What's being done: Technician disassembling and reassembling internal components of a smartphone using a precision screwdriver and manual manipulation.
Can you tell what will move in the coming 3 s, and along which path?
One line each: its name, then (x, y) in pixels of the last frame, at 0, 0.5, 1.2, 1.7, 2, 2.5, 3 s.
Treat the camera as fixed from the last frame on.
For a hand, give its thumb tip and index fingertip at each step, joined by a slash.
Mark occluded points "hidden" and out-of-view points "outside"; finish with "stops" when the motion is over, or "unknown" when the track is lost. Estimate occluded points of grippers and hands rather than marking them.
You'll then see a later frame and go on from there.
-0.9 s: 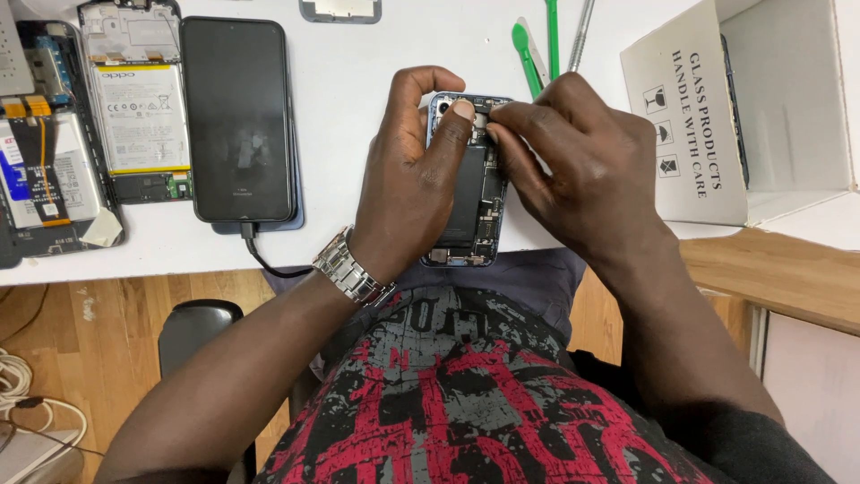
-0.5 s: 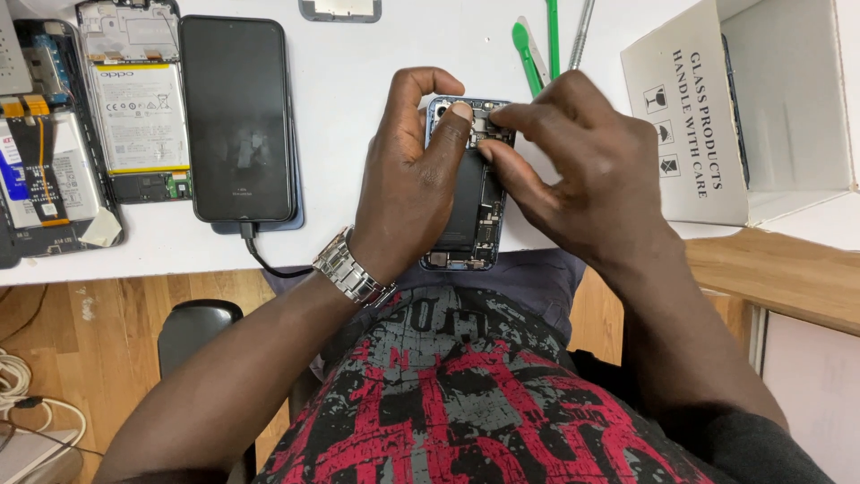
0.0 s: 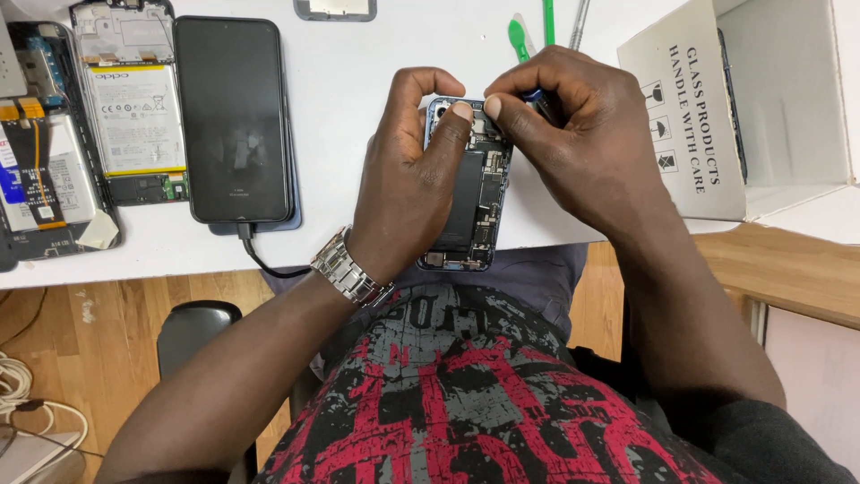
left hand: (463, 106)/(461, 103) (458, 114)/(461, 104) (467, 148)/(463, 110) (461, 135)/(466, 99) (476, 146)/(463, 102) (481, 158)/(466, 103) (484, 169)/(477, 101)
right hand: (489, 97)/(487, 101) (491, 104)/(489, 110) (473, 109)/(483, 119) (496, 97)/(484, 104) (477, 126)/(478, 112) (483, 118)/(485, 121) (487, 109)/(492, 107)

